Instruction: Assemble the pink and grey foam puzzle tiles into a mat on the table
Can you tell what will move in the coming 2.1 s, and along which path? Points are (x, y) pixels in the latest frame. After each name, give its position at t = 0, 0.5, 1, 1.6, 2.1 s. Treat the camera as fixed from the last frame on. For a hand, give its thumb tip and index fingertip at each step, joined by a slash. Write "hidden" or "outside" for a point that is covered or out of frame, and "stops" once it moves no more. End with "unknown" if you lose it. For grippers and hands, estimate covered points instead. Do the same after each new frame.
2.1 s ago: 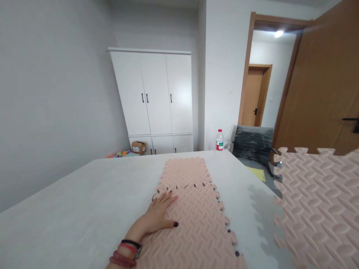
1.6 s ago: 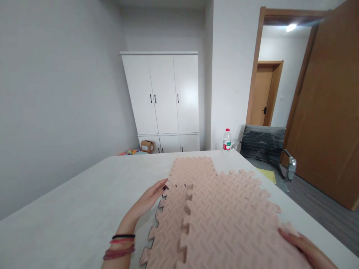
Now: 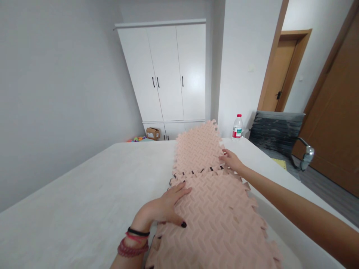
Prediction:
pink foam puzzle tile: (199, 148) (174, 147) (169, 141) (112, 197) (206, 136)
right hand: (220, 158)/(220, 154) (216, 164)/(210, 159) (213, 159)/(209, 157) (207, 164)/(195, 161) (259, 176)/(255, 175)

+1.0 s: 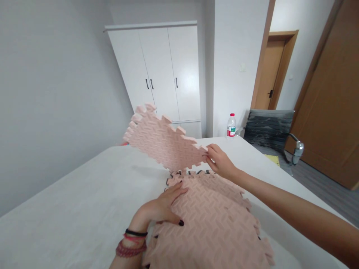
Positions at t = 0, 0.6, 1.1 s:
pink foam puzzle tile: (164, 142) (106, 199) (198, 135)
right hand: (207, 157)/(203, 155) (200, 162)/(188, 159) (249, 171)/(245, 170)

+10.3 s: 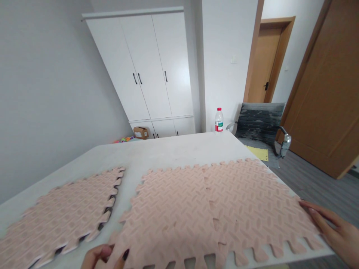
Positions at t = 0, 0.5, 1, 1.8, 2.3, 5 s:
pink foam puzzle tile: (65, 209) (65, 209) (65, 209) (65, 209) (65, 209) (92, 178)
right hand: (312, 215)/(305, 207) (312, 215)/(304, 207) (311, 215)/(304, 207) (299, 207)/(294, 200) (209, 200)/(203, 187) (204, 174)/(204, 172)

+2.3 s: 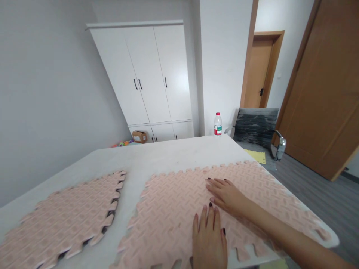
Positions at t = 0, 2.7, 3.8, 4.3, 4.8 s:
pink foam puzzle tile: (67, 214) (99, 181) (224, 151) stops
left hand: (217, 230)/(218, 210) (108, 186)/(104, 190) (211, 163)/(208, 160) (209, 165)/(206, 161) (214, 164)/(213, 159)
right hand: (212, 200)/(206, 188) (206, 176)/(206, 174) (251, 156)/(250, 155) (249, 159)/(248, 157) (249, 159)/(248, 158)

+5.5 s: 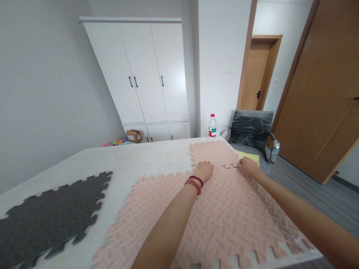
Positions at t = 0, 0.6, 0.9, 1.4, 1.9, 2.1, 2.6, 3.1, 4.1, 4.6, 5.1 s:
left hand: (214, 174)/(212, 169) (220, 175)/(218, 169) (224, 173)/(222, 167) (227, 173)/(226, 166) (230, 173)/(231, 167) (230, 173)/(230, 168) (231, 174)/(231, 169) (232, 174)/(231, 168) (228, 175)/(227, 166) (208, 177)/(206, 171) (87, 223)/(71, 238)
right hand: (240, 162)/(242, 166) (236, 164)/(242, 167) (240, 162)/(242, 165) (242, 162)/(240, 162) (244, 163)/(242, 161) (242, 164)/(240, 162) (241, 167)/(236, 167) (240, 169)/(234, 167) (242, 165)/(240, 164) stops

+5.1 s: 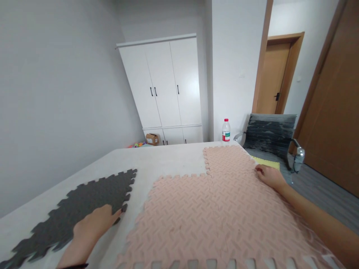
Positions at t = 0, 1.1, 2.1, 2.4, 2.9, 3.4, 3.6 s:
grey foam puzzle tile: (87, 204) (192, 166) (187, 163) stops
left hand: (122, 208)/(111, 218) (164, 173)/(163, 173) (159, 172)/(159, 173) (158, 172)/(160, 171) (161, 180)/(167, 176) (165, 181)/(170, 176) (165, 182)/(171, 176)
right hand: (258, 171)/(256, 170) (258, 170)/(256, 170) (215, 173)/(212, 169) (205, 175)/(204, 168) (203, 173)/(204, 167) stops

